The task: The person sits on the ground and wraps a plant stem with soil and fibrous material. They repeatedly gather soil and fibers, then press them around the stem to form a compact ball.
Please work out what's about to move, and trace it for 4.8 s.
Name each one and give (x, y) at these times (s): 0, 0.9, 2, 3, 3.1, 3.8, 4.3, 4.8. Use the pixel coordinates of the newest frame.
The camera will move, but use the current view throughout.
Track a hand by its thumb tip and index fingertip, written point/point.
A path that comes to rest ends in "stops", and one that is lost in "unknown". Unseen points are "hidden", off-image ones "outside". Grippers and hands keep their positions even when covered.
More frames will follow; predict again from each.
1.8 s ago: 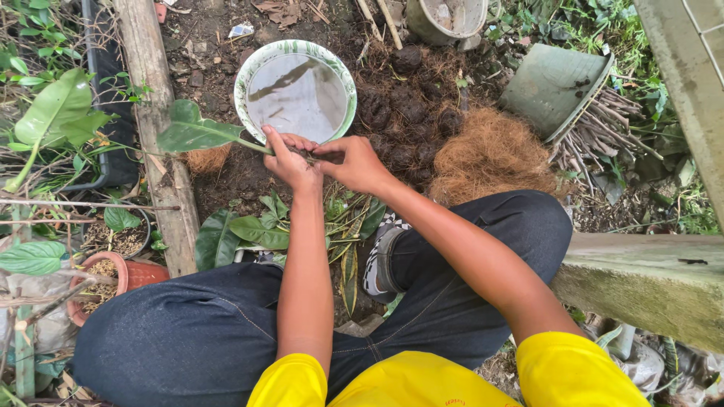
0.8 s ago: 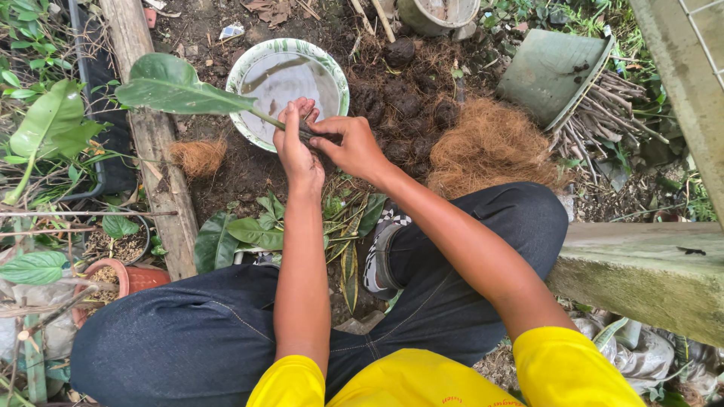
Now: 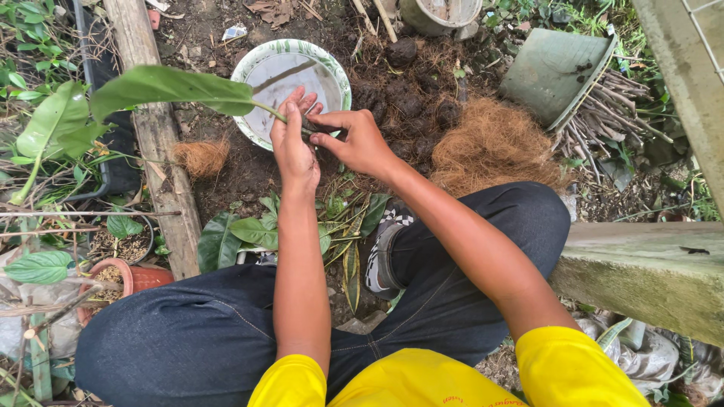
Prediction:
large-leaf plant cutting with soil-covered stem: (249, 102) (235, 130) (246, 111) (258, 110) stops
left hand: (288, 105)/(300, 89) (276, 116)/(292, 130) (290, 106)/(290, 130) (299, 108)/(303, 127) (302, 109)/(306, 127) (303, 107)/(305, 127) (303, 103)/(305, 123) (302, 103)/(304, 121)
right hand: (316, 140)/(312, 117) (310, 152)/(301, 134) (366, 93)/(369, 78) (384, 120)/(393, 107) (385, 119)/(391, 103) (391, 114)/(398, 102) (407, 88)/(410, 78) (415, 99)/(417, 91)

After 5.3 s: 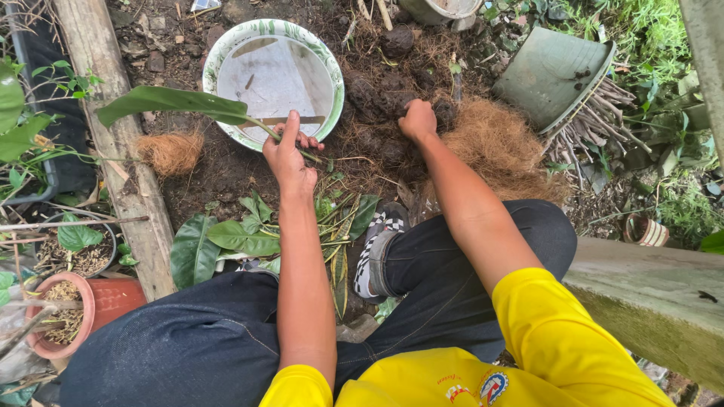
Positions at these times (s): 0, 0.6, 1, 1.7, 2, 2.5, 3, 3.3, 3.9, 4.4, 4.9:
large-leaf plant cutting with soil-covered stem: (244, 116) (253, 115) (257, 116) (262, 116) (263, 116) (259, 114) (245, 119) (233, 128) (229, 109) (238, 88) (215, 131)
dark clump of wet soil: hidden hidden hidden hidden (450, 51) (323, 118) (305, 149) hidden hidden hidden hidden
left hand: (292, 113)/(293, 134) (298, 114)/(299, 133) (301, 114)/(302, 134) (305, 116)/(304, 135) (305, 116)/(305, 134) (263, 120)/(299, 129) (278, 114)/(281, 122) (264, 116)/(275, 128) (277, 114)/(278, 127) (264, 124)/(274, 97) (262, 118)/(268, 133)
right hand: (401, 121)/(407, 108) (428, 63)/(431, 57) (438, 63)/(447, 49) (444, 59)/(452, 43) (437, 47)/(440, 37) (325, 126)/(312, 111) (323, 155)/(302, 133) (315, 159)/(310, 141) (316, 144)/(307, 127) (304, 147)/(295, 111) (309, 143)/(299, 125)

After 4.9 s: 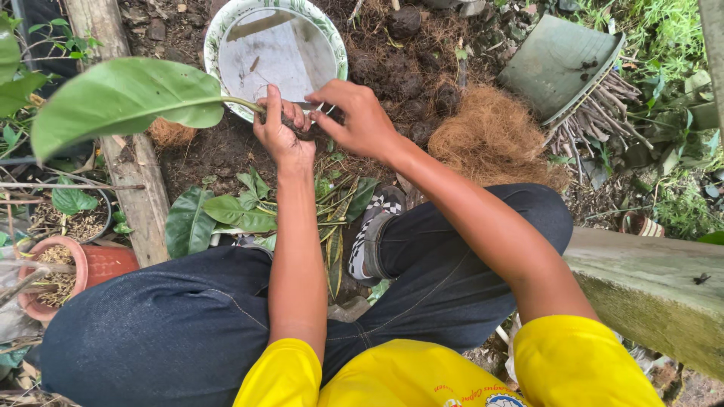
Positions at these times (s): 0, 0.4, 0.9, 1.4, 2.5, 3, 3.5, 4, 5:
large-leaf plant cutting with soil-covered stem: (222, 98) (224, 78) (217, 101) (212, 111) (221, 83) (210, 74) (218, 63) (210, 82) (183, 97)
left hand: (269, 91)/(275, 107) (252, 88)/(283, 76) (246, 85)/(266, 108) (235, 90)/(258, 105) (250, 89)/(272, 78) (252, 87)/(257, 92) (252, 80)/(266, 84) (254, 86)/(265, 88) (212, 90)/(236, 106)
right hand: (316, 117)/(307, 98) (315, 123)/(307, 97) (306, 128)/(300, 112) (305, 128)/(296, 114) (303, 127)/(298, 99) (310, 121)/(297, 101) (310, 127)/(300, 106) (310, 124)/(300, 109) (381, 39)/(381, 28)

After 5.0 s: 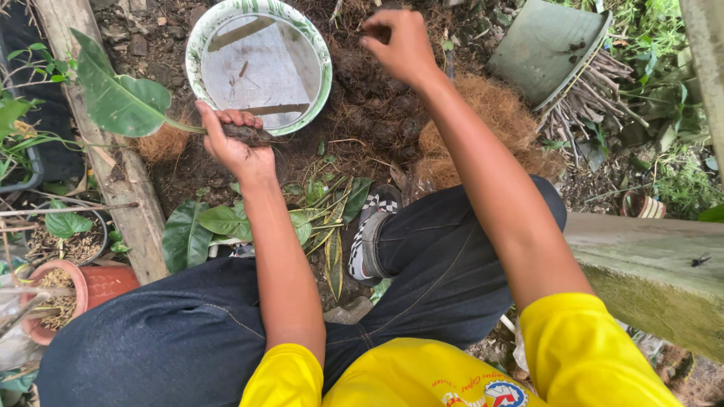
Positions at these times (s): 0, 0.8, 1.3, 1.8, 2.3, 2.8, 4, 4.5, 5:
large-leaf plant cutting with soil-covered stem: (166, 119) (188, 115) (185, 111) (200, 104) (219, 101) (211, 113) (195, 119) stops
dark clump of wet soil: hidden hidden (400, 71) (405, 54) (297, 124) hidden hidden hidden hidden
left hand: (195, 108)/(221, 122) (221, 104)/(239, 119) (219, 100)/(238, 116) (226, 100)/(249, 114) (253, 100)/(274, 95) (272, 100)/(265, 112) (242, 108)/(263, 122) (230, 103)/(256, 122) (233, 101)/(257, 117)
right hand: (363, 40)/(363, 29) (383, 83)/(388, 75) (396, 67)/(396, 63) (403, 47)/(399, 46) (310, 136)/(295, 113) (302, 144)/(297, 102) (296, 133)/(295, 131) (295, 143)/(292, 133) (318, 90)/(321, 91)

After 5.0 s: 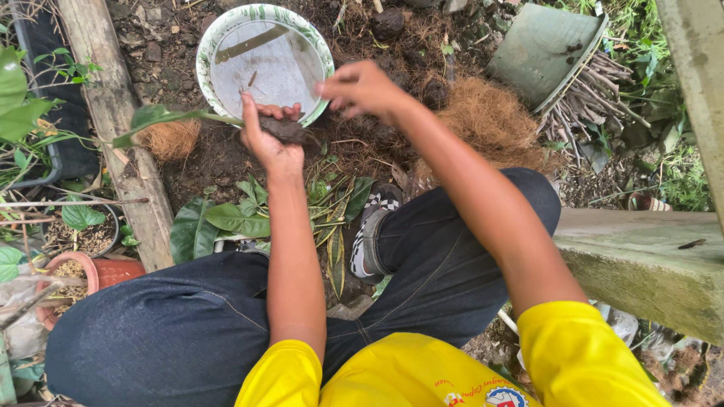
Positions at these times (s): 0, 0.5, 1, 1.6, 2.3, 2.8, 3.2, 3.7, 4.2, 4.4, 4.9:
large-leaf plant cutting with soil-covered stem: (200, 114) (194, 106) (192, 107) (225, 103) (224, 120) (221, 115) (222, 124) (208, 98) (190, 121) (203, 99) (186, 126)
dark clump of wet soil: hidden hidden (379, 66) (389, 53) hidden hidden hidden hidden hidden hidden hidden
left hand: (241, 99)/(264, 115) (235, 93)/(243, 108) (235, 96)/(247, 111) (253, 96)/(270, 103) (276, 106)/(270, 110) (258, 105)/(267, 108) (262, 107)/(262, 110) (264, 104)/(266, 89) (242, 107)/(253, 122) (249, 109)/(263, 95) (236, 112)/(247, 125)
right hand: (320, 90)/(324, 92) (387, 89)/(385, 78) (382, 92)/(381, 86) (382, 49)/(378, 39) (314, 171)/(290, 144) (295, 143)/(291, 121) (298, 139)/(293, 120) (296, 133)/(288, 101) (292, 145)/(285, 122) (290, 138)/(288, 105) (295, 139)/(294, 114)

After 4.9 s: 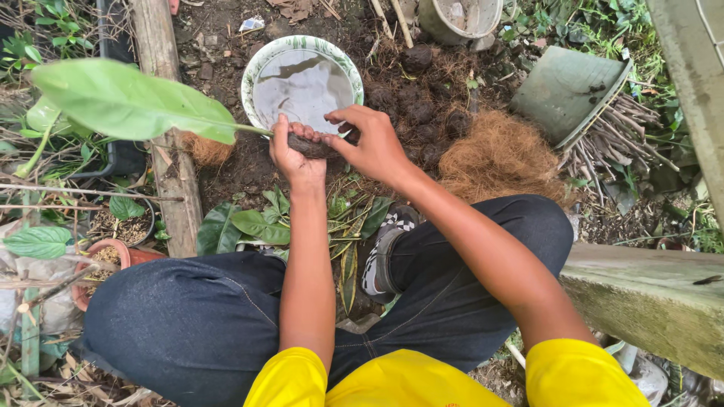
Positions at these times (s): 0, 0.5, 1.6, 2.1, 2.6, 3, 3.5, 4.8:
large-leaf plant cutting with soil-covered stem: (235, 125) (238, 122) (255, 114) (250, 106) (300, 90) (313, 91) (245, 103) (231, 118)
left hand: (279, 118)/(287, 130) (275, 116)/(292, 122) (290, 111)/(308, 109) (309, 116)/(303, 117) (329, 120)/(315, 108) (323, 117)/(301, 95) (289, 110)/(287, 111) (258, 112)/(269, 104)
right hand: (329, 143)/(330, 120) (321, 152)/(322, 135) (325, 154)/(319, 124) (330, 142)/(331, 119) (339, 146)/(313, 128) (335, 149)/(308, 126) (366, 106)/(344, 79) (413, 103)/(419, 93)

